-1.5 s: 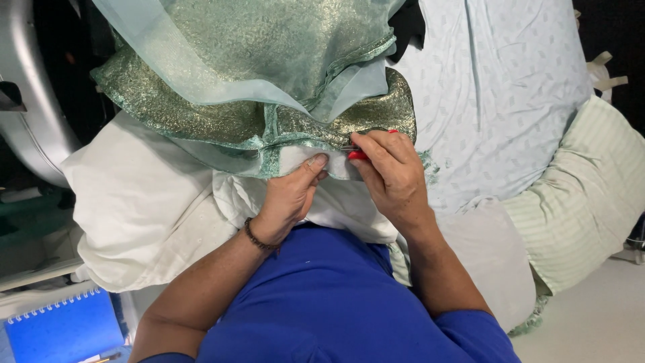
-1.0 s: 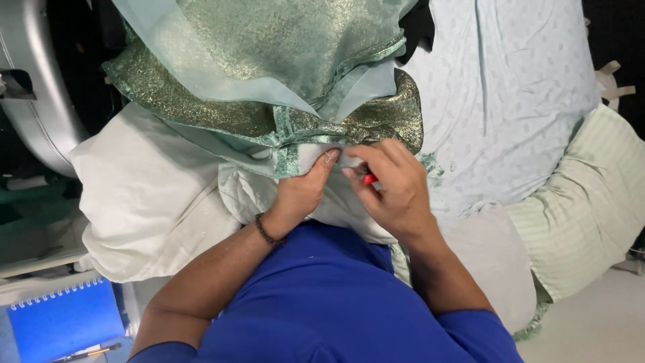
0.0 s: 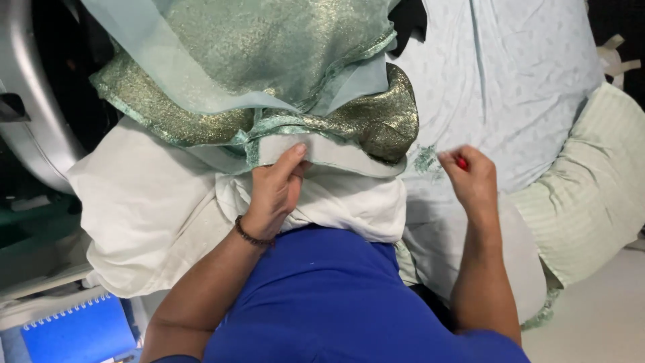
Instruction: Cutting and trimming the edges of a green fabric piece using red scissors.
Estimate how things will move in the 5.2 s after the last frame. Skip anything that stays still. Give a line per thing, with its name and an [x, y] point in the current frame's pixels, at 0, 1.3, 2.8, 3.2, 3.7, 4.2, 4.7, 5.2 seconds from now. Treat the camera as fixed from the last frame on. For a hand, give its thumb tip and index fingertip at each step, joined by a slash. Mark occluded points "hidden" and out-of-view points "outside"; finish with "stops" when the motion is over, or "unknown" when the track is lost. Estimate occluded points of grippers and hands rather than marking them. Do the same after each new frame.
shimmery green fabric garment: [262, 75] [259, 78] [272, 78] [265, 82] [258, 89] stops
small red scissors: [461, 162] [381, 164] [427, 163] [380, 157] [363, 159] [360, 158] stops
left hand: [304, 149]/[298, 141] [279, 143]/[289, 142] [315, 159]/[312, 159] [315, 165]/[316, 162] [309, 175]/[310, 163] [303, 185]/[308, 167] stops
right hand: [441, 158]/[446, 161] [352, 143]/[349, 141] [411, 167]/[413, 143] [374, 164]/[370, 138] [357, 165]/[355, 147] [353, 163]/[350, 146] stops

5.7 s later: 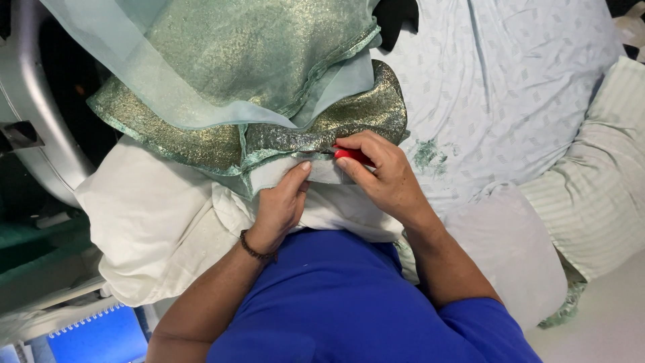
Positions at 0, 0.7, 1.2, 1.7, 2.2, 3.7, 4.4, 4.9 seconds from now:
shimmery green fabric garment: [247, 90] [245, 89] [244, 90] [245, 90] [249, 86] [258, 86] [258, 82] [259, 78]
small red scissors: [346, 153] [345, 153] [343, 154] [342, 153] [364, 151] [390, 143] [365, 171] [421, 157]
left hand: [305, 178]/[310, 161] [309, 173]/[313, 161] [307, 177]/[310, 162] [309, 170]/[311, 161] [311, 167]/[313, 155] [315, 166]/[315, 160] [302, 151]/[310, 149] [296, 148]/[310, 139]
right hand: [340, 158]/[337, 140] [337, 157]/[334, 138] [336, 160]/[333, 139] [335, 157]/[332, 139] [362, 156]/[359, 131] [367, 133]/[364, 132] [339, 162]/[344, 148] [395, 148]/[396, 150]

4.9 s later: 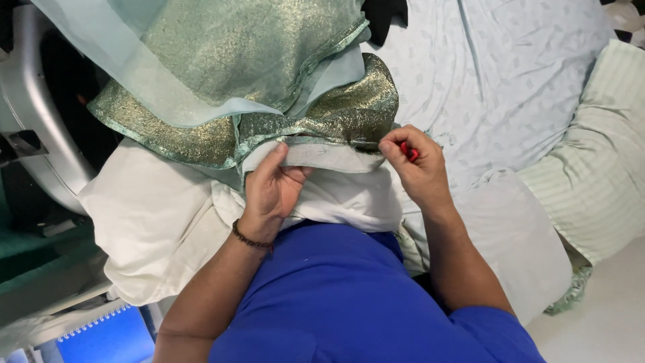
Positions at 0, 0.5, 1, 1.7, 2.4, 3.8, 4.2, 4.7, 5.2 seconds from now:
small red scissors: [407, 151] [369, 172] [361, 189] [356, 158] [349, 156] [365, 165] [363, 166] [446, 133] [378, 153]
left hand: [284, 149]/[296, 140] [298, 159]/[293, 137] [300, 158]/[309, 148] [306, 151]/[312, 140] [310, 156]/[310, 140] [307, 155]/[309, 141] [305, 157]/[309, 147] [299, 146]/[306, 137] [310, 140]/[317, 130]
right hand: [381, 144]/[382, 146] [347, 165]/[353, 148] [345, 181]/[347, 162] [352, 164]/[353, 137] [346, 162]/[347, 140] [340, 166]/[348, 136] [340, 158]/[340, 153] [430, 125]/[432, 128] [371, 160]/[371, 129]

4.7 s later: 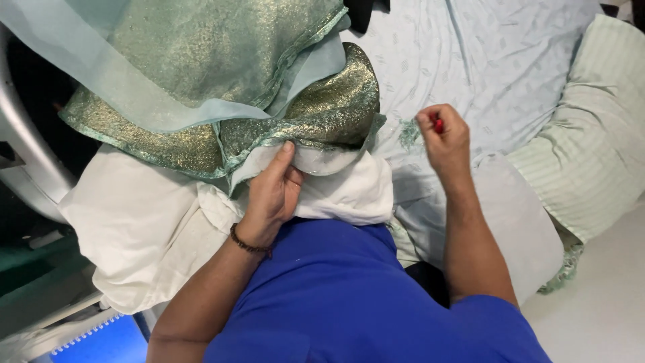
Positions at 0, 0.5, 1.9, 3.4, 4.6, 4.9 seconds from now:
small red scissors: [436, 123] [366, 148] [346, 147] [347, 161] [354, 147] [354, 144]
left hand: [287, 144]/[293, 133] [297, 137]/[303, 127] [296, 139]/[303, 129] [301, 140]/[311, 131] [299, 133]/[308, 126] [300, 132]/[309, 127]
right hand: [420, 115]/[422, 119] [359, 155]/[357, 123] [340, 152]/[340, 135] [330, 153]/[330, 143] [347, 151]/[345, 130] [347, 149]/[345, 130]

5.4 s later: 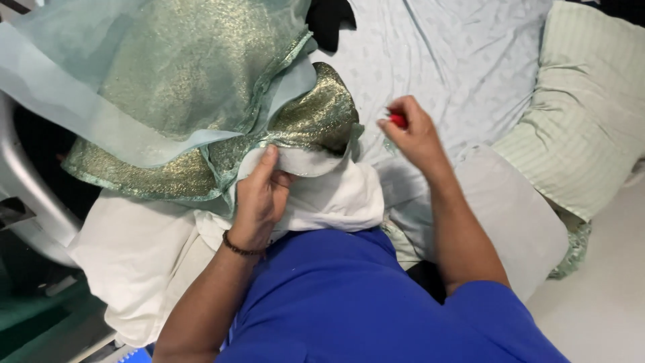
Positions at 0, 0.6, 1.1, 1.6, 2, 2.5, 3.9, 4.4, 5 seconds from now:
shimmery green fabric garment: [208, 101] [200, 100] [197, 113] [195, 112] [193, 118] [195, 114] [204, 99] stops
small red scissors: [397, 119] [328, 189] [325, 195] [321, 179] [309, 198] [343, 167] [328, 146] stops
left hand: [270, 144]/[278, 138] [204, 148]/[230, 137] [170, 164]/[199, 148] [188, 179]/[230, 158] [283, 172]/[283, 163] [270, 166]/[276, 158] [295, 159]/[284, 142] [289, 160]/[273, 136] [291, 157]/[273, 135]
right hand: [383, 130]/[389, 114] [314, 180]/[310, 168] [301, 184]/[297, 175] [307, 167]/[307, 162] [293, 177]/[292, 176] [321, 174]/[327, 153] [327, 150]/[327, 127] stops

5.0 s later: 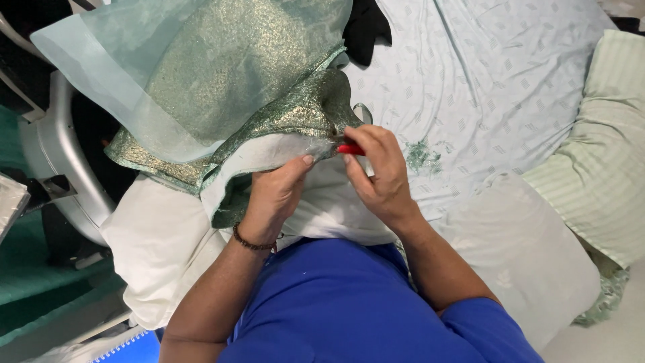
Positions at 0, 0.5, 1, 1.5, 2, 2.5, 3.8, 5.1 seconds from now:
small red scissors: [349, 147] [361, 147] [348, 153] [346, 153] [343, 151] [342, 151] [336, 154] [333, 152]
left hand: [314, 157]/[299, 135] [318, 163]/[306, 143] [318, 163]/[304, 141] [316, 165]/[304, 144] [320, 163]/[306, 142] [318, 165]/[301, 145] [324, 167]/[315, 146] [325, 169]/[314, 149]
right hand: [345, 153]/[345, 128] [335, 144]/[339, 128] [341, 159]/[344, 133] [338, 157]/[339, 134] [338, 154]/[339, 135] [338, 154]/[339, 134] [334, 156]/[334, 138] [332, 154]/[330, 135]

